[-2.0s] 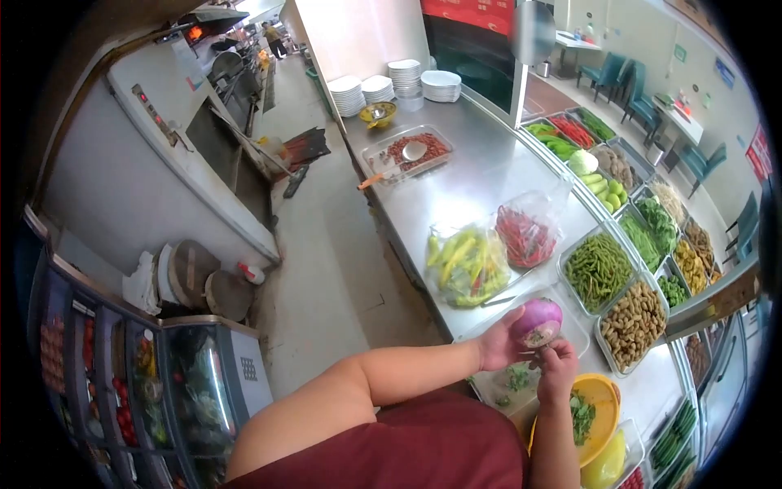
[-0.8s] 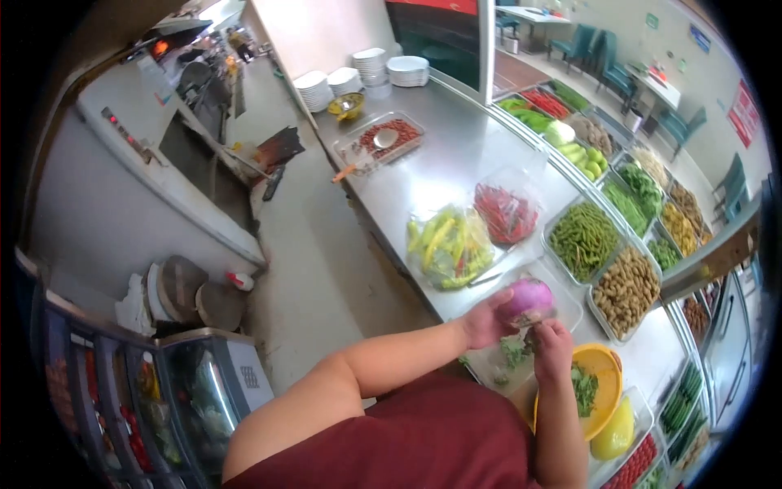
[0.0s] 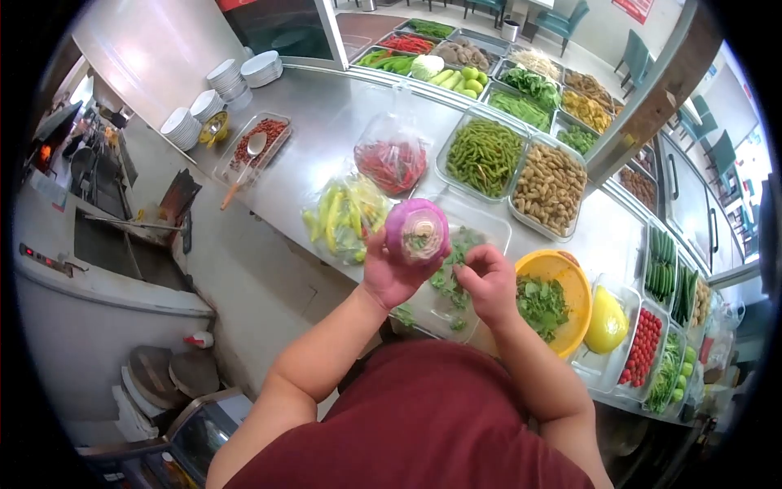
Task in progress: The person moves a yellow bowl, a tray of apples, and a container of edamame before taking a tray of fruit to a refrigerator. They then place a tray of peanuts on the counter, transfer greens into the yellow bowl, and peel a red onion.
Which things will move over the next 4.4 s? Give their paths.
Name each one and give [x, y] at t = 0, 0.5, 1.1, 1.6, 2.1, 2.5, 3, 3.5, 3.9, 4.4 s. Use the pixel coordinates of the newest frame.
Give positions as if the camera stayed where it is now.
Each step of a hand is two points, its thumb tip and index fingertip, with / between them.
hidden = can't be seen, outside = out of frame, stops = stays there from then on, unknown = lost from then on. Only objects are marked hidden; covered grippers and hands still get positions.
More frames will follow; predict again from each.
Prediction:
red onion: [417, 231] [431, 241] [379, 237] [278, 209] [287, 202] [293, 204] stops
clear plastic tray: [455, 267] [455, 267] [455, 267] [455, 267] [455, 267] [448, 268] [439, 232] [472, 239] [504, 258] [508, 249]
bunch of green leaf scraps: [452, 271] [452, 271] [452, 271] [452, 271] [452, 271] [452, 271] [436, 230] [456, 246] [487, 247] [459, 287]
left hand: [379, 224]/[430, 219] [416, 254]/[435, 226] [357, 238]/[388, 227] [280, 204]/[281, 205] [298, 207]/[276, 207] [386, 298]/[382, 295] [381, 291]/[389, 277] [401, 302]/[410, 279] [423, 310]/[433, 287] [423, 301]/[432, 277]
right hand: [458, 268]/[465, 264] [449, 268]/[453, 265] [452, 299]/[457, 279] [448, 299]/[457, 285] [448, 302]/[457, 290] [452, 302]/[457, 290] [461, 259]/[465, 242] [459, 260]/[462, 243] [483, 237]/[490, 213] [455, 292]/[454, 274]

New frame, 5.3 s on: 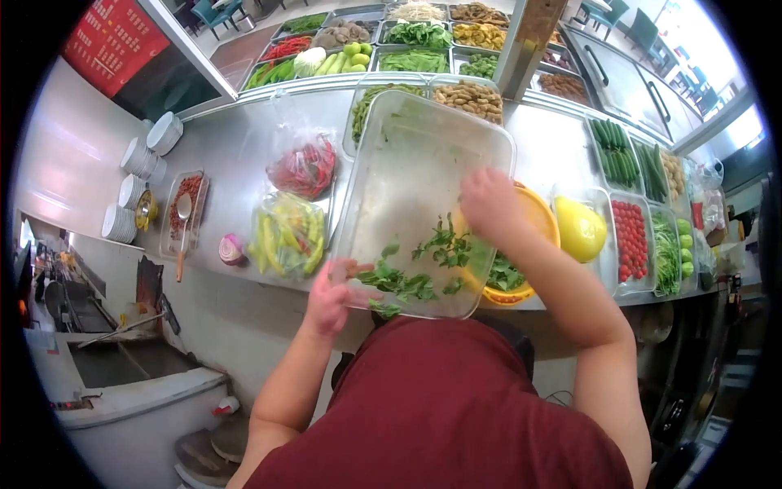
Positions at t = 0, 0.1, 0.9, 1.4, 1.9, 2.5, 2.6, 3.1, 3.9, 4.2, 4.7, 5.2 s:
clear plastic tray: [422, 203] [418, 205] [436, 196] [436, 194] [434, 194] [437, 195] [434, 198] [428, 204] [427, 211] stops
bunch of green leaf scraps: [418, 269] [412, 269] [421, 266] [421, 264] [414, 266] [445, 255] [444, 256] [435, 271] [435, 285] [439, 282] [443, 281] [436, 288]
left hand: [350, 290]/[354, 261] [350, 292]/[353, 261] [352, 285]/[357, 253] [352, 283]/[356, 247] [353, 279]/[358, 246] [353, 267]/[363, 237] [352, 266]/[362, 236] [351, 267]/[358, 238] stops
right hand: [467, 200]/[475, 194] [453, 247]/[460, 240] [417, 159]/[416, 132] [419, 142]/[423, 125] [422, 205]/[422, 183] [430, 289]/[422, 285] [435, 293]/[427, 288] [426, 271]/[426, 265] [448, 299]/[444, 291] [441, 297]/[435, 286] [445, 263]/[448, 253] [440, 272]/[444, 260]

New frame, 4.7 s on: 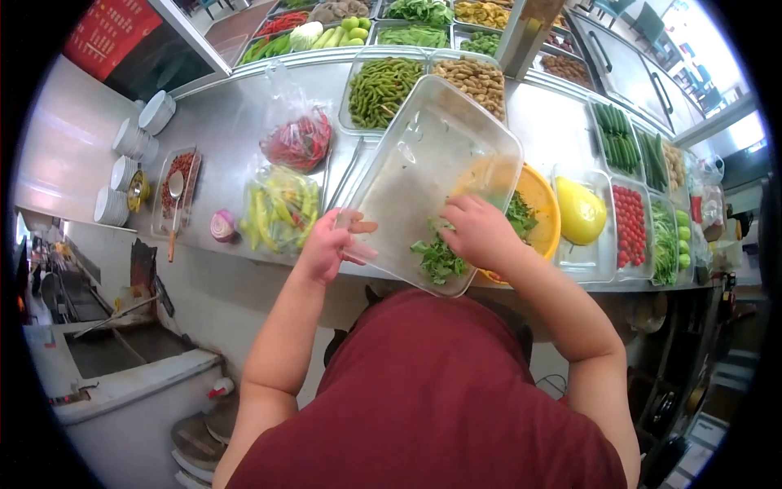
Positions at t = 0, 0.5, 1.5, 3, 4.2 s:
clear plastic tray: [431, 185] [433, 184] [436, 182] [423, 191] [406, 153]
bunch of green leaf scraps: [441, 257] [434, 264] [438, 270] [440, 264] [472, 205]
right hand: [445, 238]/[448, 228] [440, 247]/[444, 234] [452, 275]/[463, 257] [430, 273]/[437, 259] [469, 168]/[468, 182]

